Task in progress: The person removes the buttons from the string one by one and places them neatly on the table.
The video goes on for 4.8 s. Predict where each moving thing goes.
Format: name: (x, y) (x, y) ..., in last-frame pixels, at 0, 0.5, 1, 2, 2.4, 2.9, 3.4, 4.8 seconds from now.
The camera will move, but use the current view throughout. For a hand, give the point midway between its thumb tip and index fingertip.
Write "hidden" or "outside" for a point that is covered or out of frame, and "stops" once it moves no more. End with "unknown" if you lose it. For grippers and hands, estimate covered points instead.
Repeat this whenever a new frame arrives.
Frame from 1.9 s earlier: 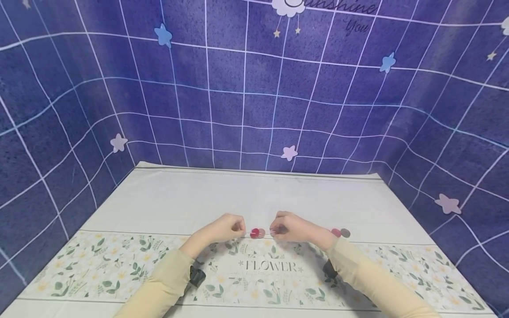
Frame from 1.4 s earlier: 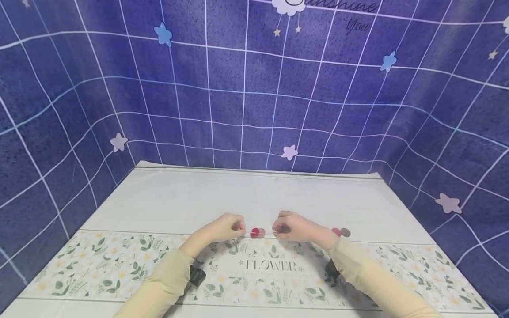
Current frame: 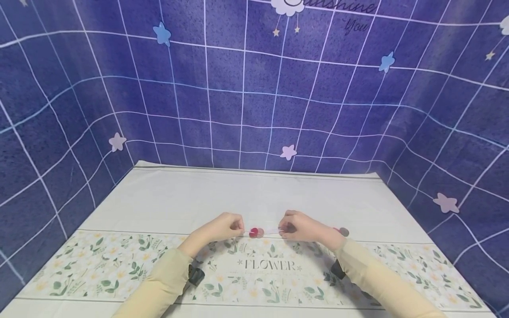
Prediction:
pink button: (281, 231) (283, 231) (286, 231) (290, 230) (292, 231) (295, 230) (298, 230) (304, 230)
right hand: (275, 232) (277, 233) (279, 234) (284, 233) (287, 234) (290, 232) (292, 232) (298, 231)

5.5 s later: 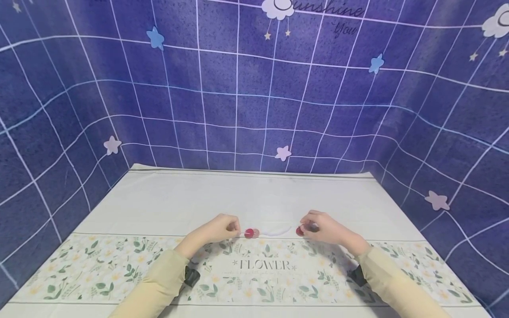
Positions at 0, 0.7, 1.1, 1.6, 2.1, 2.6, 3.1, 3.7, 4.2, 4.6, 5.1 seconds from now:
pink button: (303, 227) (308, 227) (310, 227) (313, 227) (317, 227) (319, 228) (322, 227) (326, 227) (329, 227) (331, 227) (334, 227)
right hand: (297, 228) (301, 228) (304, 228) (307, 228) (311, 228) (312, 228) (315, 228) (319, 227) (322, 227) (324, 227) (327, 228)

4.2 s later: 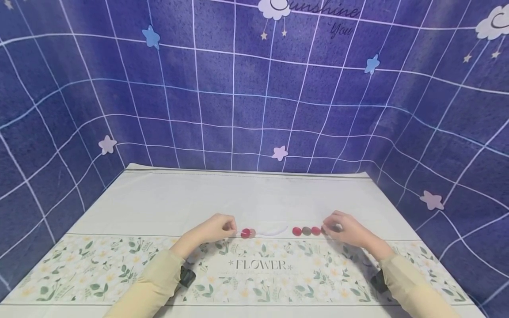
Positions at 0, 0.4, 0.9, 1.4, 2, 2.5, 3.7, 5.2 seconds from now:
white string: (263, 234) (264, 234) (263, 234) (264, 234) (264, 234) (264, 234) (264, 234) (252, 234)
red button: (245, 233) (245, 233) (245, 233) (246, 233) (246, 233) (245, 233) (245, 233) (233, 232)
pink button: (252, 233) (253, 233) (252, 233) (253, 233) (253, 233) (253, 233) (253, 233) (240, 234)
pink button: (325, 227) (327, 227) (330, 227) (332, 227) (335, 227) (338, 227) (342, 229) hidden
left hand: (231, 233) (231, 233) (230, 232) (231, 232) (231, 232) (230, 232) (230, 232) (219, 229)
right hand: (319, 227) (320, 227) (323, 228) (326, 228) (328, 228) (332, 228) (336, 231) (320, 225)

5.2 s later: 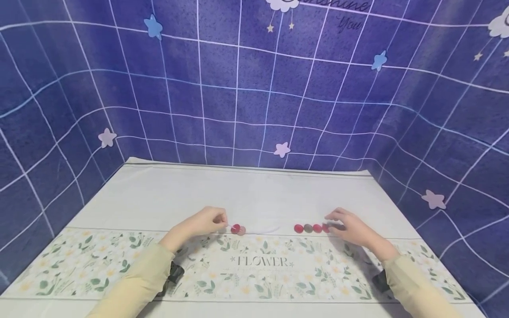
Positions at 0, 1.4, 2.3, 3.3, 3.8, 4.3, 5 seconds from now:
white string: (254, 231) (253, 232) (253, 232) (254, 233) (253, 232) (249, 233) (229, 231)
right hand: (322, 223) (296, 222) (280, 220) (266, 221) (258, 223) (249, 225) (239, 228)

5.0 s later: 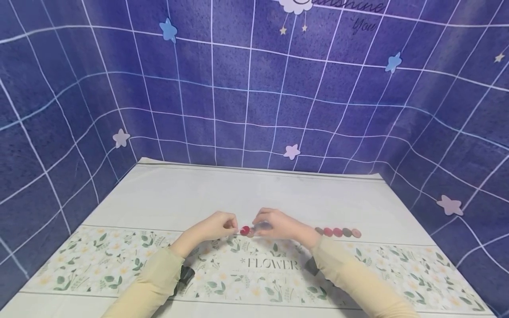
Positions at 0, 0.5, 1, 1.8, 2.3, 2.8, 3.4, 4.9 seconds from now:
white string: (239, 232) (239, 232) (239, 232) (238, 233) (239, 232) (240, 232) (240, 232) (253, 232)
pink button: (252, 232) (252, 232) (251, 232) (252, 231) (254, 231) (255, 232) (257, 231) (266, 230)
right hand: (249, 229) (245, 231) (243, 233) (243, 233) (246, 232) (249, 232) (252, 232) (260, 232)

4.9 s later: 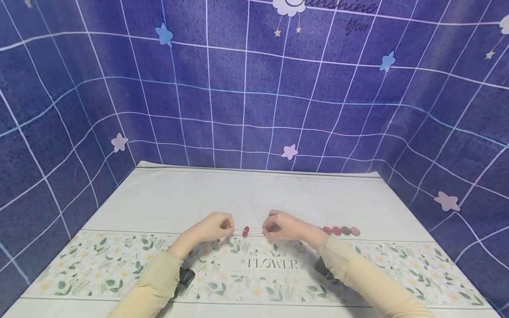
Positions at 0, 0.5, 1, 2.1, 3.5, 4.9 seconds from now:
pink button: (265, 231) (268, 230) (270, 230) (275, 230) (280, 231) (284, 231)
right hand: (259, 232) (262, 231) (265, 231) (269, 231) (275, 233) (279, 232)

